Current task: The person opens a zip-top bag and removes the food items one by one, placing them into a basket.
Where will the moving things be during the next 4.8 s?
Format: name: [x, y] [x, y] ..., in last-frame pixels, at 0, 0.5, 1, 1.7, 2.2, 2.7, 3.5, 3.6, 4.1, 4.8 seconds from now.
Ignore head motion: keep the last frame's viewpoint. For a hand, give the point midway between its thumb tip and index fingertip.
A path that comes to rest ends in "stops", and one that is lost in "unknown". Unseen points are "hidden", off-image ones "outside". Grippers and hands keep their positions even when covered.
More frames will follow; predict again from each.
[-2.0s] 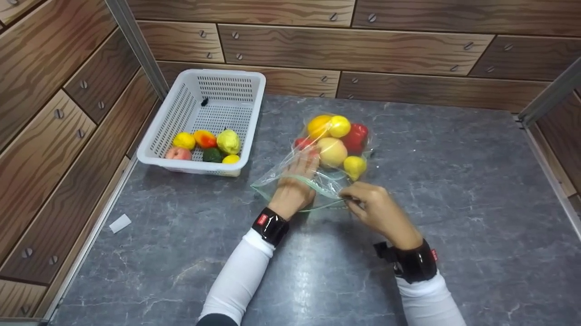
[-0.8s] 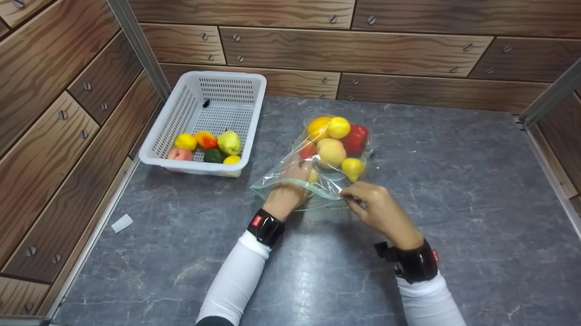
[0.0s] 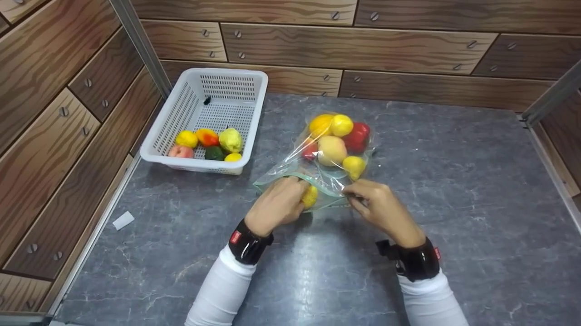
red-yellow nectarine: [308, 196] [328, 177] [328, 177] [316, 188] [308, 196] [298, 196] [228, 119] [228, 116] [234, 115] [239, 129]
left hand: [310, 202] [311, 201] [335, 194] [344, 187] [324, 194] [312, 198] [244, 126] [243, 123] [247, 123] [247, 131]

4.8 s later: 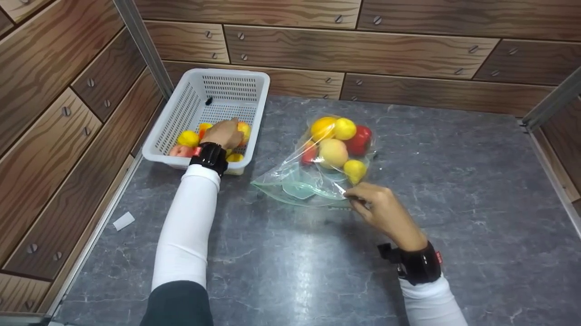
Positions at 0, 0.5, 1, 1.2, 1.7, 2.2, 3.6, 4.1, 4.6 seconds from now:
red-yellow nectarine: [241, 131] [242, 132] [244, 104] stops
large pale peach: [333, 153] [333, 153] [333, 153] [333, 153] [333, 153] [333, 153] [332, 159] [325, 166] [319, 173]
left hand: [249, 133] [254, 135] [307, 172] [320, 197] [324, 210] [331, 190] [340, 174] unknown

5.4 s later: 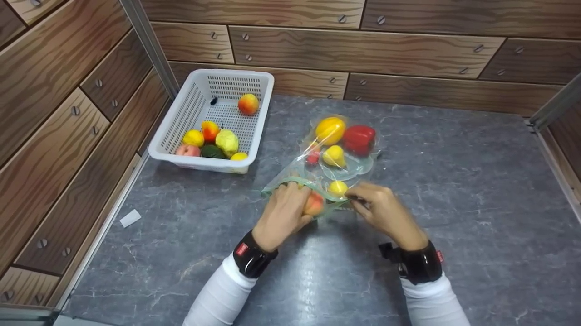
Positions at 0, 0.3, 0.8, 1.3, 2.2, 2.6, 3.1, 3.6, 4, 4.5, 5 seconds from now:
large pale peach: [310, 203] [312, 205] [299, 207] [274, 180] [234, 124] [234, 135] [237, 134] [239, 128] stops
left hand: [320, 209] [320, 211] [310, 212] [288, 185] [246, 132] [248, 144] [251, 141] [250, 146] [259, 137] [305, 166] [328, 215]

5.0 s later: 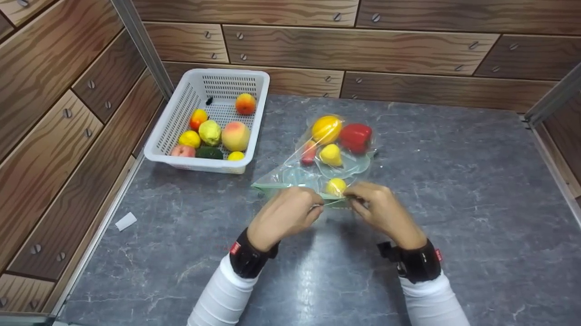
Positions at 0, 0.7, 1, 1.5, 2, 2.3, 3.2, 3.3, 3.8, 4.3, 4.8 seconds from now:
yellow lemon: [336, 187] [337, 188] [338, 193] [332, 196] [327, 198] [322, 199] [279, 176] [271, 168] [246, 137] [228, 139] [227, 145]
left hand: [326, 215] [334, 204] [353, 199] [354, 200] [338, 200] [332, 207] [296, 181] [288, 171] [262, 140] [239, 142] [237, 153]

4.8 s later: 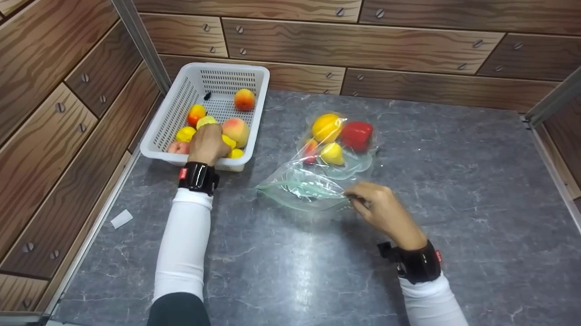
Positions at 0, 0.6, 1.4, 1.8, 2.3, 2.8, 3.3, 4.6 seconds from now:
small yellow pear: [331, 153] [331, 153] [331, 153] [331, 153] [337, 158] [338, 167] [331, 177] [294, 190]
left hand: [236, 150] [280, 164] [332, 183] [335, 163] [339, 165] [343, 169] [336, 183] [304, 197]

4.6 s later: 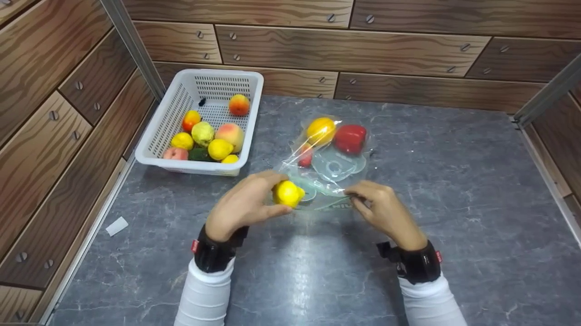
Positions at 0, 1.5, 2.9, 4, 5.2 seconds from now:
small yellow pear: [289, 194] [201, 131] [200, 137] stops
left hand: [299, 200] [215, 134] [242, 152] [321, 210] [327, 161]

